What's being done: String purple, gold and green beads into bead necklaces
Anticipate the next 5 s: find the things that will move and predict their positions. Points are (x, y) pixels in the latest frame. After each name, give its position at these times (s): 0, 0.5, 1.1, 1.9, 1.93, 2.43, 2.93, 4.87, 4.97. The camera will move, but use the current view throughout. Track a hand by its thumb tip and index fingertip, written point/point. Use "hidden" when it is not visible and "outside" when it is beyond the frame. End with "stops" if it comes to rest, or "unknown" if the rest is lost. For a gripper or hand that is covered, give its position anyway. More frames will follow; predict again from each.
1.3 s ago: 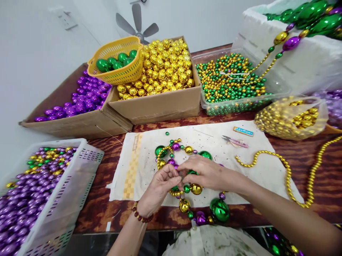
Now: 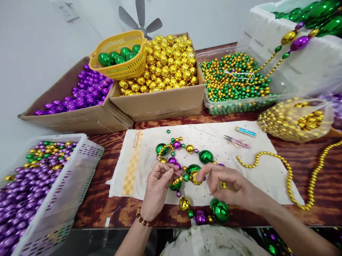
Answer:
pink thread snips: (237, 142) (237, 142) (228, 139) (209, 164) (209, 168) (202, 176) (202, 176) (240, 144) (240, 144)
left hand: (173, 170)/(170, 171) (184, 172)/(181, 174) (184, 168)/(180, 168) (188, 167)/(185, 169) (188, 167)/(185, 170) (191, 171)/(190, 172) (189, 169)/(189, 171) unknown
right hand: (210, 189)/(213, 195) (205, 188)/(205, 195) (224, 143)/(222, 142) (217, 164)/(209, 164) (214, 169)/(206, 170) (204, 179)/(201, 183) (203, 180)/(198, 181) (246, 133)/(243, 130) (247, 133)/(243, 129)

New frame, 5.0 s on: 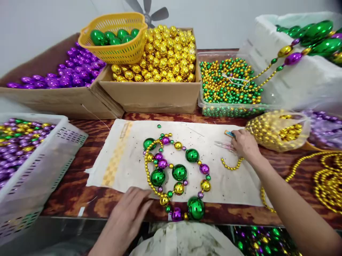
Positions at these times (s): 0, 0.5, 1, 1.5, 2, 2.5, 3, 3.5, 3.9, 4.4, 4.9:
purple, gold and green bead necklace: (177, 176) (175, 176) (175, 177) (162, 175) (159, 170) (159, 169) stops
blue and orange lighter: (230, 134) (205, 153) (176, 166) (141, 149) (131, 144) (128, 142) (127, 142) (128, 143) (128, 143) (202, 123) (207, 128)
left hand: (146, 208)/(152, 197) (154, 197)/(160, 190) (155, 190)/(159, 188) (132, 162)/(133, 155) (130, 157)/(131, 151) (131, 155)/(132, 150) (131, 155)/(132, 151) (132, 155)/(134, 151) (133, 155)/(134, 151) (130, 151)/(131, 146) (113, 153)/(113, 149)
right hand: (232, 137)/(230, 133) (208, 154)/(207, 154) (179, 170)/(179, 171) (155, 153)/(148, 151) (138, 145)/(147, 151) (136, 144)/(145, 149) (136, 146)/(148, 148) (136, 147)/(148, 146) (136, 148)/(148, 146) (203, 125)/(205, 124) (157, 135)/(159, 135)

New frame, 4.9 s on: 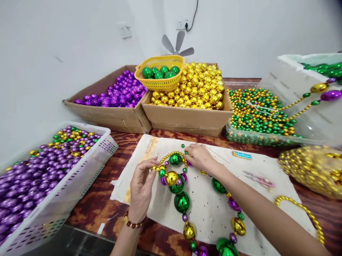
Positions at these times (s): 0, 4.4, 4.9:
left hand: (155, 170)/(155, 166) (138, 150)/(143, 149) (136, 142)/(138, 143)

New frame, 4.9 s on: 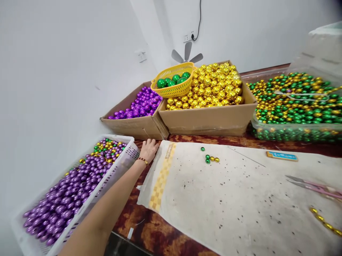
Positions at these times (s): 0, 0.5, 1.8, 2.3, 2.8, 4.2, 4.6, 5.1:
long strand of small gold beads: (327, 223) outside outside outside outside outside outside outside
thin white thread: (146, 135) (169, 150) (216, 180) (227, 185) (226, 184) (227, 174) (227, 169) (235, 176)
left hand: (157, 147)/(160, 148) (205, 187)/(204, 183) outside outside outside outside outside outside

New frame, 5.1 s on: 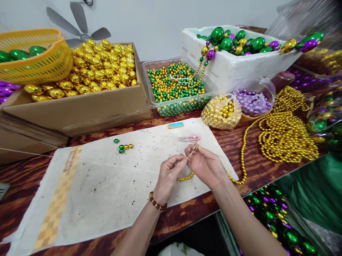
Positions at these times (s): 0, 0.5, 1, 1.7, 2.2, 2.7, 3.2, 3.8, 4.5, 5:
long strand of small gold beads: (232, 178) (242, 188) (228, 182) (224, 185) (178, 214) outside outside outside outside outside
thin white thread: (107, 166) (97, 177) (63, 184) outside outside outside outside outside outside outside
left hand: (185, 160)/(188, 162) (185, 168)/(189, 173) (154, 168)/(158, 166) (151, 191)/(153, 195) (78, 249)/(83, 249) outside outside outside outside outside
right hand: (197, 146)/(194, 148) (200, 152)/(196, 153) (167, 179)/(162, 184) (160, 192)/(155, 190) (200, 204)/(200, 203) (152, 255)/(154, 243) outside/(154, 246) (145, 254)/(143, 255) (144, 250)/(144, 249) outside/(141, 255)

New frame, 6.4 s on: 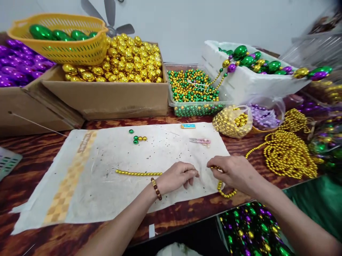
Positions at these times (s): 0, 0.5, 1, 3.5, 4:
long strand of small gold beads: (220, 186) (227, 184) (229, 186) (235, 158) (231, 175)
thin white thread: (102, 171) (98, 182) (104, 183) (147, 164) (105, 180)
left hand: (199, 173)/(202, 177) (185, 173)/(185, 181) (198, 164)/(199, 173) (122, 179)/(128, 178) (87, 176)/(89, 182)
right hand: (214, 169)/(208, 169) (214, 163)/(209, 165) (215, 163)/(219, 166) (211, 160)/(208, 163) (223, 155)/(222, 155)

